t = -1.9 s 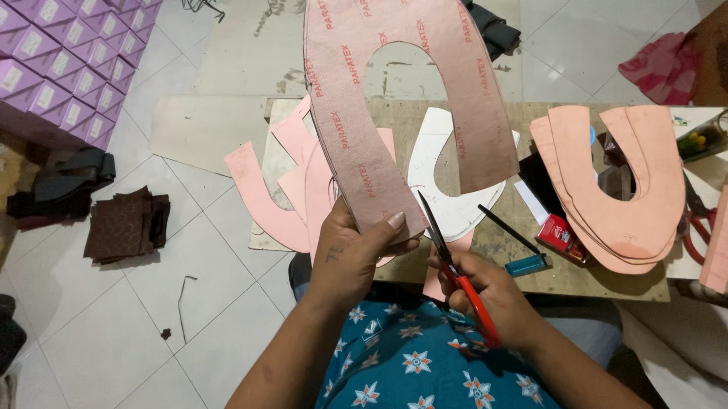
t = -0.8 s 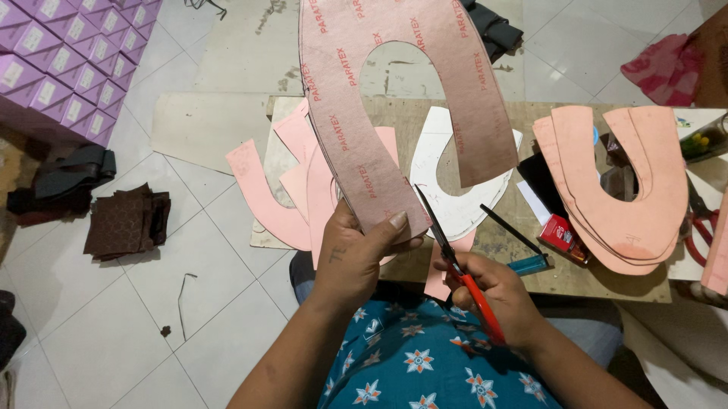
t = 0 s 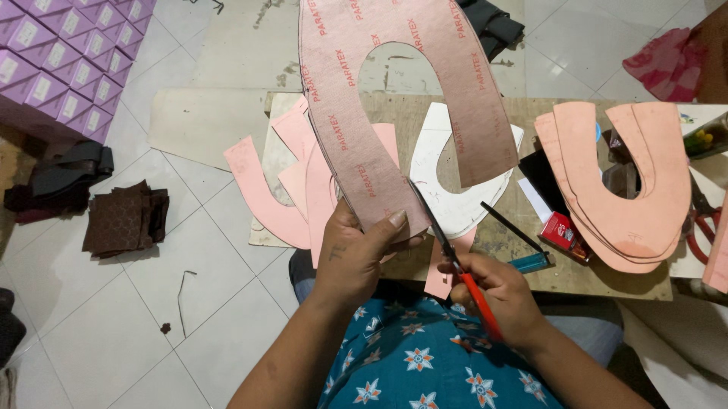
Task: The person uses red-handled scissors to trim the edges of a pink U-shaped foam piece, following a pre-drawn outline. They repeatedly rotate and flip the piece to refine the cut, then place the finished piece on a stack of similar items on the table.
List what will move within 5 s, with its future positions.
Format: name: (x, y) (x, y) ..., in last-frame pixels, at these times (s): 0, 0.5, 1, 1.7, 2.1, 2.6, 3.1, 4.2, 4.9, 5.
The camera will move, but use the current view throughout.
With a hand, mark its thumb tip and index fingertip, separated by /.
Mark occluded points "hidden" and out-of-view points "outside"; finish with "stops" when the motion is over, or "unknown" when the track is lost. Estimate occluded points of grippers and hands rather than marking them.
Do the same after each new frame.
red-handled scissors: (453, 257) (451, 257) (454, 258) (453, 256) (455, 256) (454, 257) (454, 259) (453, 258) (459, 250) (478, 239)
pink U-shaped foam piece with red lettering: (387, 23) (395, 24) (397, 25) (399, 24) (399, 25) (396, 26) (397, 29) (406, 36) (402, 35) (410, 30)
left hand: (398, 215)/(396, 191) (401, 218)/(402, 196) (403, 218)/(403, 194) (404, 219)/(404, 198) (406, 220)/(405, 200) (404, 219)/(402, 197) (404, 220)/(402, 201) (411, 224)/(406, 199) (402, 218)/(403, 201) (394, 210)/(399, 201)
right hand: (455, 294)/(444, 267) (449, 297)/(438, 261) (455, 294)/(442, 264) (453, 290)/(441, 257) (454, 288)/(444, 268) (454, 289)/(443, 264) (453, 290)/(442, 265) (454, 288)/(441, 265) (457, 273)/(444, 261) (495, 250)/(452, 250)

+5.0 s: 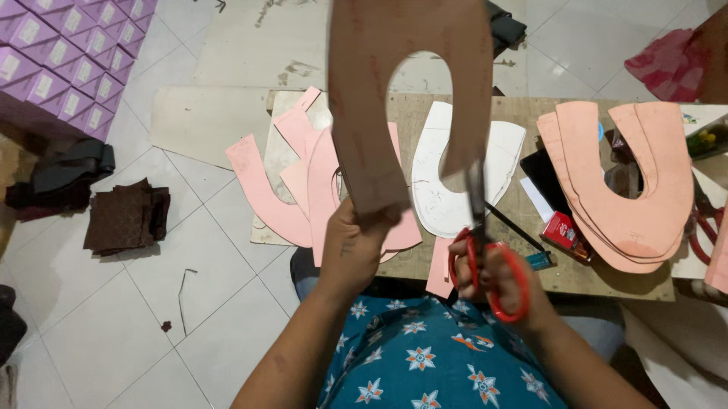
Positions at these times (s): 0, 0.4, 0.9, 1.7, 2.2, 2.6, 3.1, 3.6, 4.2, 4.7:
red-handled scissors: (480, 239) (566, 190) (565, 220) (481, 245) (487, 250) (530, 227) (560, 158) (553, 162) (546, 162) (555, 161)
pink U-shaped foam piece with red lettering: (413, 28) (532, 219) (488, 230) (450, 251) (401, 220) (414, 228) (433, 279) (431, 284) (429, 291) (430, 273)
left hand: (396, 208)/(401, 199) (354, 193)/(365, 187) (318, 178)/(346, 161) (380, 202)/(391, 200) (352, 127)/(361, 130) (346, 131)/(358, 125) (376, 162)/(383, 154) (359, 161)/(368, 153) (361, 161)/(366, 148) (357, 158)/(362, 146)
right hand: (496, 249)/(454, 249) (558, 238)/(529, 230) (514, 244)/(514, 229) (462, 273)/(468, 242) (483, 263)/(473, 246) (524, 250)/(496, 227) (512, 185)/(527, 167) (508, 188)/(520, 170) (506, 188)/(513, 176) (512, 186)/(519, 169)

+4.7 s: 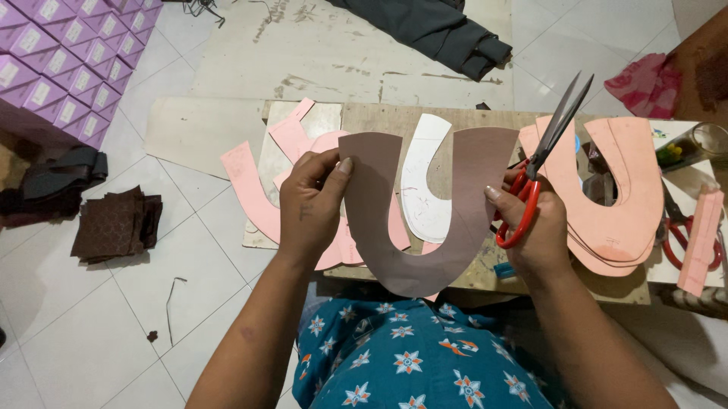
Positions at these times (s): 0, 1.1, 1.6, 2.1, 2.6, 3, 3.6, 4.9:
red-handled scissors: (533, 168) (562, 172) (446, 232) (444, 232) (448, 231) (449, 230) (452, 234) (449, 239)
pink U-shaped foam piece with red lettering: (417, 274) (373, 26) (397, 2) (395, 12) (390, 15) (415, 23) (426, 30) (422, 43)
left hand: (348, 162)/(352, 152) (345, 171)/(316, 135) (369, 192)/(365, 150) (378, 198)/(370, 157) (382, 198)/(372, 161) (393, 208)/(386, 168) (397, 214)/(392, 172) (393, 206)/(396, 185)
right hand: (494, 192)/(500, 176) (521, 189)/(533, 169) (434, 257)/(427, 233) (441, 262)/(428, 239) (444, 258)/(437, 245) (443, 256)/(434, 240) (443, 257)/(439, 246) (441, 260)/(436, 253)

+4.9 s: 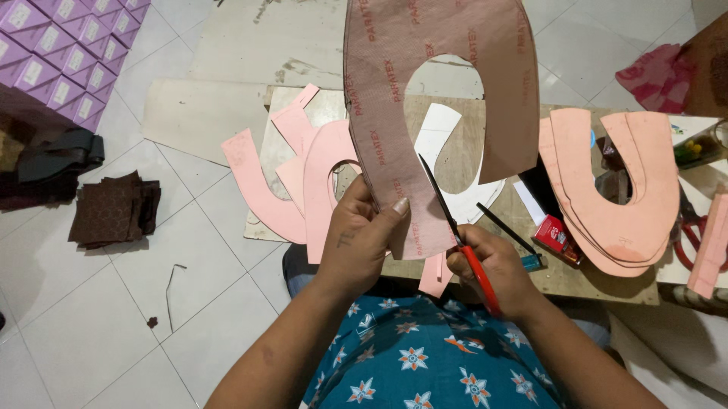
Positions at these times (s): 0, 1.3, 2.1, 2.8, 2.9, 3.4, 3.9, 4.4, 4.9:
red-handled scissors: (457, 235) (459, 238) (457, 239) (449, 250) (449, 251) (453, 250) (453, 249) (460, 233) (448, 212)
pink U-shaped foam piece with red lettering: (440, 30) (441, 34) (432, 38) (420, 28) (421, 28) (412, 33) (440, 51) (431, 48) (493, 247)
left hand: (404, 203)/(407, 180) (406, 204)/(410, 180) (402, 207)/(405, 187) (386, 199)/(388, 176) (387, 200)/(389, 178) (389, 199)/(390, 177) (404, 213)/(408, 192) (395, 208)/(400, 188) (350, 200)/(369, 178)
right hand: (449, 257)/(443, 249) (448, 255)/(444, 248) (446, 262)/(447, 255) (446, 274)/(433, 255) (449, 276)/(435, 257) (451, 276)/(442, 262) (445, 271)/(439, 257) (450, 258)/(442, 248) (461, 256)/(444, 255)

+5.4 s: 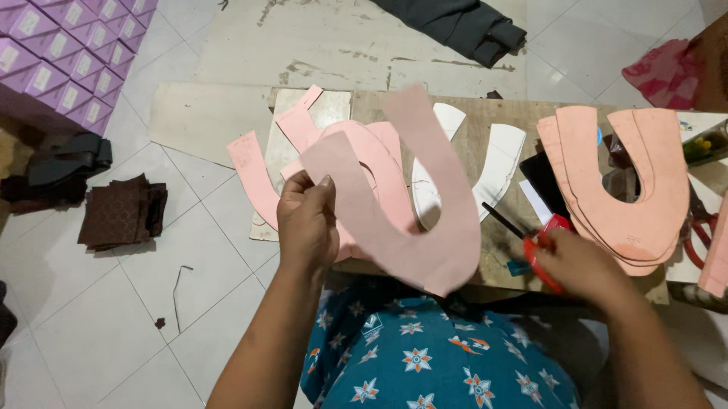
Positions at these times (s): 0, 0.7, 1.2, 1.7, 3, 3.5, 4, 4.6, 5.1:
red-handled scissors: (528, 242) (472, 248) (470, 258) (471, 264) (474, 268) stops
pink U-shaped foam piece with red lettering: (433, 260) (453, 244) (439, 261) (443, 271) (446, 277) (445, 278) (445, 278) (445, 273) (445, 271)
left hand: (326, 178)/(317, 167) (390, 212)/(391, 191) (411, 220)/(414, 216) (411, 230)/(416, 228) (420, 237)/(423, 240) (419, 238)/(423, 242) (425, 243)/(432, 242) (429, 244)/(438, 240) (427, 248)/(439, 247)
right hand: (525, 251)/(539, 249) (470, 283)/(471, 257) (477, 289)/(456, 267) (472, 292)/(462, 278) (472, 305)/(474, 285) (468, 305)/(468, 289) (473, 304)/(470, 290) (468, 301)/(464, 290) (465, 298)/(460, 285)

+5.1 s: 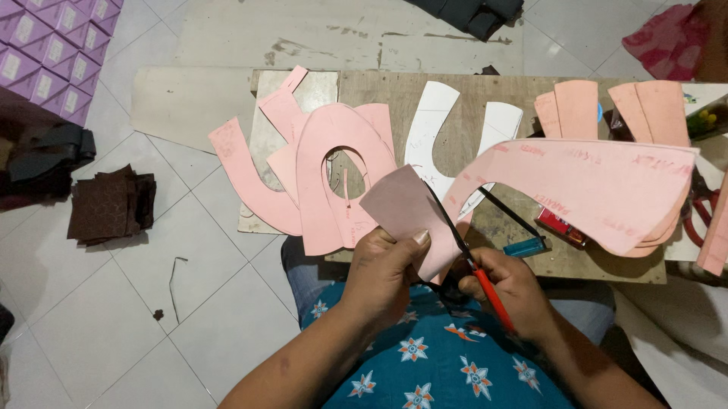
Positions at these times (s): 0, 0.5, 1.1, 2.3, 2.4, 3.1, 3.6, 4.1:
red-handled scissors: (469, 257) (466, 255) (469, 257) (454, 250) (454, 251) (456, 255) stops
pink U-shaped foam piece with red lettering: (440, 259) (436, 257) (443, 265) (423, 262) stops
left hand: (421, 237)/(433, 235) (419, 235)/(428, 233) (426, 243)/(434, 241) (395, 216)/(400, 225) (395, 219)/(398, 233) (397, 221)/(408, 222) (404, 227)/(419, 223) (403, 228)/(417, 226)
right hand: (462, 284)/(456, 271) (455, 275)/(453, 267) (457, 277)/(454, 269) (453, 282)/(443, 259) (454, 285)/(446, 268) (456, 284)/(459, 285) stops

